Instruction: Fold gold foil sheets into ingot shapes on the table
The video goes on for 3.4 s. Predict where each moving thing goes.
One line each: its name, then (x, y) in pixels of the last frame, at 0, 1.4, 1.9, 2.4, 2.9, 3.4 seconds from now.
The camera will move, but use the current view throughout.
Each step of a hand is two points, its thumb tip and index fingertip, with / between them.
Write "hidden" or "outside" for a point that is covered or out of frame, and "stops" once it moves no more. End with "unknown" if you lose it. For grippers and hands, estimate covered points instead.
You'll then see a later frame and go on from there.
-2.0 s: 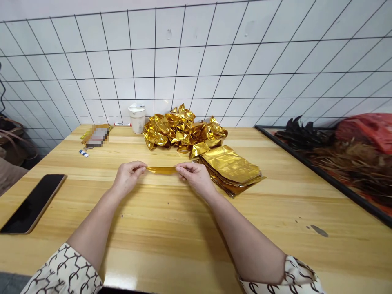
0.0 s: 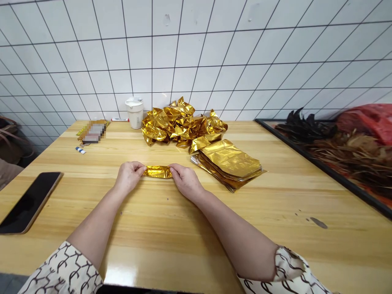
left hand: (145, 168)/(146, 171) (152, 169)/(151, 171) (152, 166)/(151, 172) (153, 165)/(151, 174) (153, 164)/(150, 173) (149, 158)/(147, 165)

